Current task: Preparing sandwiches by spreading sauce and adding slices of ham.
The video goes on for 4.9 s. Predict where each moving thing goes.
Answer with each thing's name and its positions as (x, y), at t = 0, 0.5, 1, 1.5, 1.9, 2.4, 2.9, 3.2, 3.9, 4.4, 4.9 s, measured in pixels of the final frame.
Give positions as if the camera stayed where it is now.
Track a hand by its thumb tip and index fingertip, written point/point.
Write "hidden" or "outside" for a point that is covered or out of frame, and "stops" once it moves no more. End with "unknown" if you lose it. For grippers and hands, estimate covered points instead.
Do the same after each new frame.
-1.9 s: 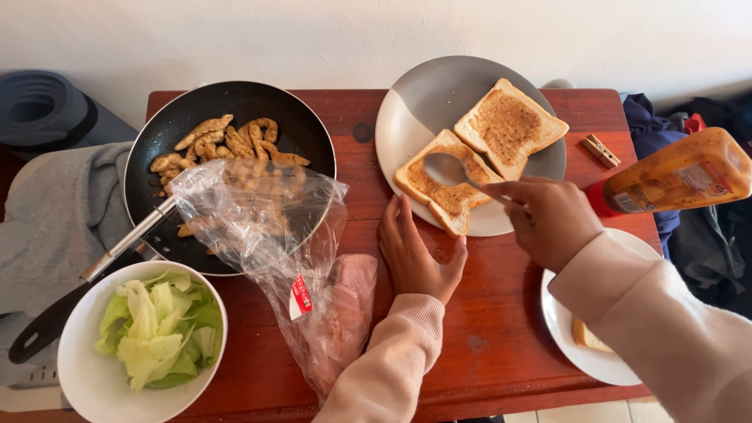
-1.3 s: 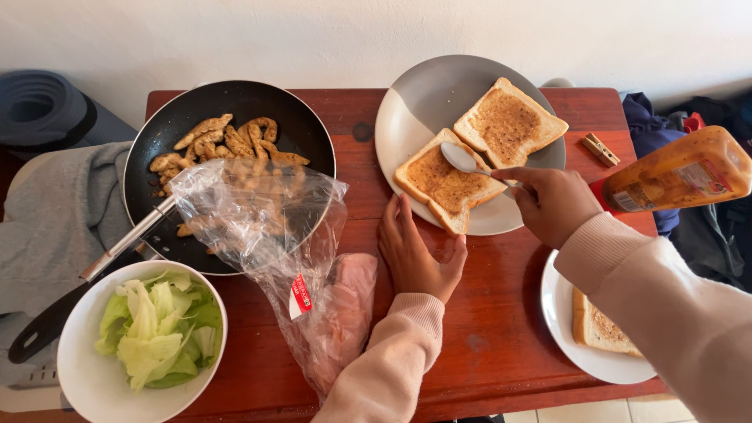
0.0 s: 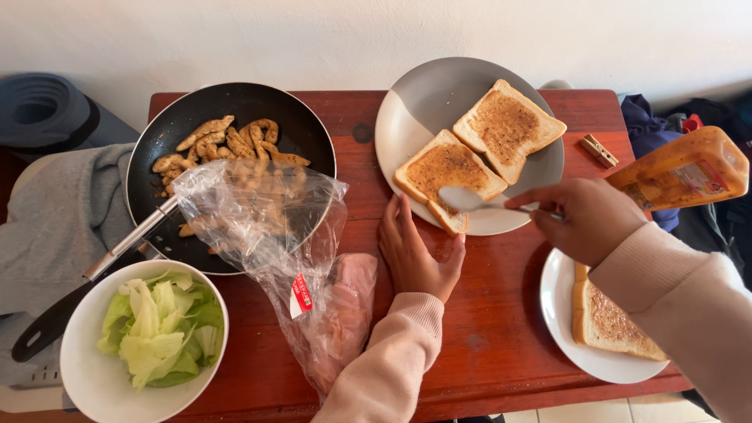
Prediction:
metal spoon: (493, 206) (499, 220) (496, 156) (538, 202) (533, 193) (533, 175) (450, 197) (482, 227) (610, 261) (614, 327) (625, 336)
left hand: (459, 236)/(401, 193) (459, 234)/(399, 193) (458, 234)/(400, 192) (458, 236)/(400, 193) (458, 236)/(401, 193) (457, 237)/(401, 193) (455, 235)/(403, 192) (456, 232)/(402, 192) (449, 241)/(403, 197) (457, 262)/(453, 259) (472, 264)/(464, 272)
right hand: (535, 216)/(514, 203) (549, 225)/(520, 213) (532, 165)/(507, 157) (573, 211)/(549, 197) (572, 196)/(552, 191) (570, 195)/(548, 181) (481, 219)/(465, 200) (525, 249)/(502, 231) (662, 314)/(648, 289) (651, 370)/(657, 353) (673, 355)/(696, 336)

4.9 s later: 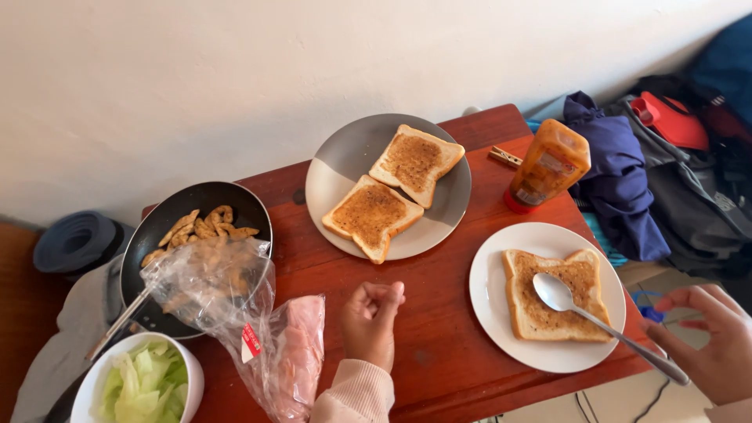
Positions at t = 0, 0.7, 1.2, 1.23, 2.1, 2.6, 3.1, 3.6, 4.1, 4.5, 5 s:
metal spoon: (599, 323) (599, 323) (599, 323) (599, 323) (612, 309) (624, 332) (643, 346) (528, 327) (520, 298) (520, 286) (510, 287)
left hand: (394, 287)/(393, 296) (362, 289)/(428, 259) (375, 298)/(407, 285) (377, 297)/(407, 286) (432, 324)/(449, 319) (491, 343)/(495, 339) (477, 328)/(481, 330) (477, 326)/(477, 322) (496, 349)/(497, 341) (481, 334)/(479, 328) (471, 335)/(464, 321)
right hand: (642, 330)/(658, 304) (400, 323)/(369, 277) (663, 350)/(670, 320) (660, 358)/(666, 326) (656, 350)/(636, 319) (687, 346)/(651, 329) (726, 367)/(679, 351) (546, 382)/(527, 368) (515, 325)/(502, 315) (487, 331)/(516, 301) (485, 381)/(518, 317)

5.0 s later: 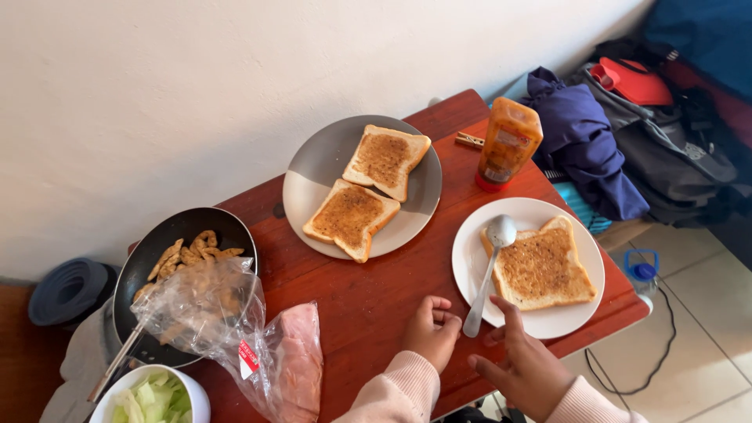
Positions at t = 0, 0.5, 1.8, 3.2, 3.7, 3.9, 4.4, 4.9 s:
clear plastic bag of ham: (246, 338) (246, 338) (236, 361) (206, 339) (246, 377) (268, 380) (259, 353) (317, 346)
left hand: (457, 319)/(450, 307) (364, 341)/(356, 320) (236, 350)/(239, 339) outside outside outside outside outside
right hand: (473, 360)/(496, 293) (415, 381)/(425, 373) (210, 304)/(188, 301) (269, 370)/(273, 356) (274, 369)/(265, 356) (286, 354)/(272, 345) (273, 376)/(246, 365) (322, 340)/(298, 325)

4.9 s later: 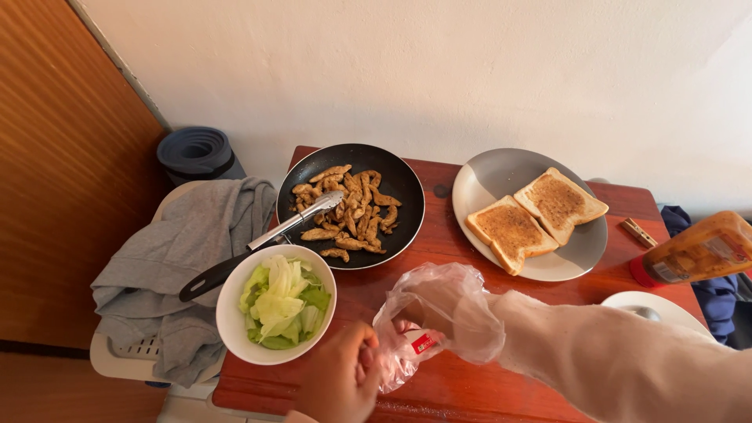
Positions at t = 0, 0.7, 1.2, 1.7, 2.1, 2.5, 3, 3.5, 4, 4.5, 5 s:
clear plastic bag of ham: (430, 320) (430, 318) (425, 311) (425, 315) (407, 305) (419, 296) (420, 297) (420, 294) (424, 296) (422, 308) (417, 308)
bunch of pink ham slices: hidden hidden hidden hidden (398, 297) (418, 280) (417, 283) (435, 266) (480, 264) (445, 281) (445, 281)
left hand: (378, 355)/(373, 351) (390, 366)/(366, 312) (386, 361)/(364, 312) (383, 357)/(365, 317) (377, 354)/(364, 327) (404, 337)/(366, 276) (420, 312)/(390, 265) (396, 290)/(376, 251) (390, 250)/(392, 230) (403, 264)/(406, 246) (406, 282)/(408, 239)
right hand: (426, 317)/(411, 292) (434, 336)/(404, 282) (414, 323)/(403, 291) (416, 316)/(410, 303) (425, 295)/(414, 292) (436, 274)/(420, 263) (434, 280)/(421, 269) (457, 252)/(442, 244) (508, 238)/(485, 243) (457, 267)/(442, 260) (448, 273)/(437, 265)

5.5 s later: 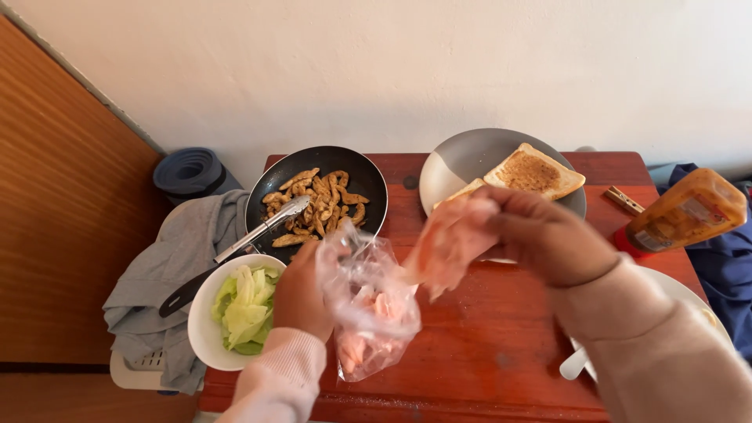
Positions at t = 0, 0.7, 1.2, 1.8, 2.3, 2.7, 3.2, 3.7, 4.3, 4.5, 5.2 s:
clear plastic bag of ham: (368, 305) (418, 318) stops
bunch of pink ham slices: (452, 243) (546, 165) (522, 166) (509, 156) (500, 154) (485, 139) (477, 131) (471, 134) (479, 150) (484, 161) (470, 189)
torn pink ham slice: hidden hidden hidden hidden hidden hidden hidden hidden (517, 113) (524, 115) (575, 87)
left hand: (334, 265)/(348, 249) (524, 189)/(489, 146) (505, 169)/(502, 152) (472, 140)/(486, 139) (465, 147)/(480, 144) (425, 125)/(475, 111) (440, 111)/(477, 98) (442, 111)/(480, 97) (430, 133)/(463, 121) (436, 129)/(476, 122) (465, 163)/(469, 157)
right hand: (482, 211)/(458, 209) (592, 123)/(554, 134) (554, 138)/(533, 139) (547, 140)/(548, 129) (510, 138)/(512, 126) (527, 128)/(531, 115) (509, 144)/(511, 114) (487, 132)/(499, 124) (532, 90)/(520, 100) (537, 74)/(517, 85) (597, 39)/(573, 52)

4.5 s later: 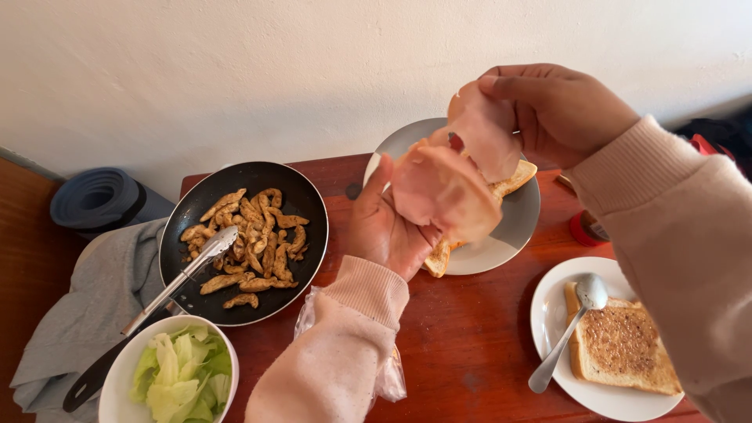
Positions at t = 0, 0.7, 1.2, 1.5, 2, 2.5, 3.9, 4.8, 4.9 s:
bunch of pink ham slices: (442, 190) (429, 217) (407, 230) (401, 237) (399, 240) (397, 240) (413, 209) (414, 195) (414, 196)
torn pink ham slice: (484, 129) (541, 87) (516, 151) (510, 160) (497, 169) (489, 173) (471, 166) hidden hidden
left hand: (380, 156)/(428, 142) (420, 192)/(426, 175) (395, 208)/(404, 191) (390, 214)/(400, 197) (388, 217)/(396, 199) (387, 219)/(396, 199) (370, 182)/(403, 172) (425, 195)/(413, 185) (425, 198)/(414, 188)
right hand: (496, 79)/(472, 94) (565, 29)/(536, 44) (513, 128)/(508, 135) (492, 149)/(494, 155) (495, 157)/(492, 155) (502, 158)/(501, 156) (434, 182)/(435, 168) (467, 195)/(464, 183) (467, 210)/(464, 199)

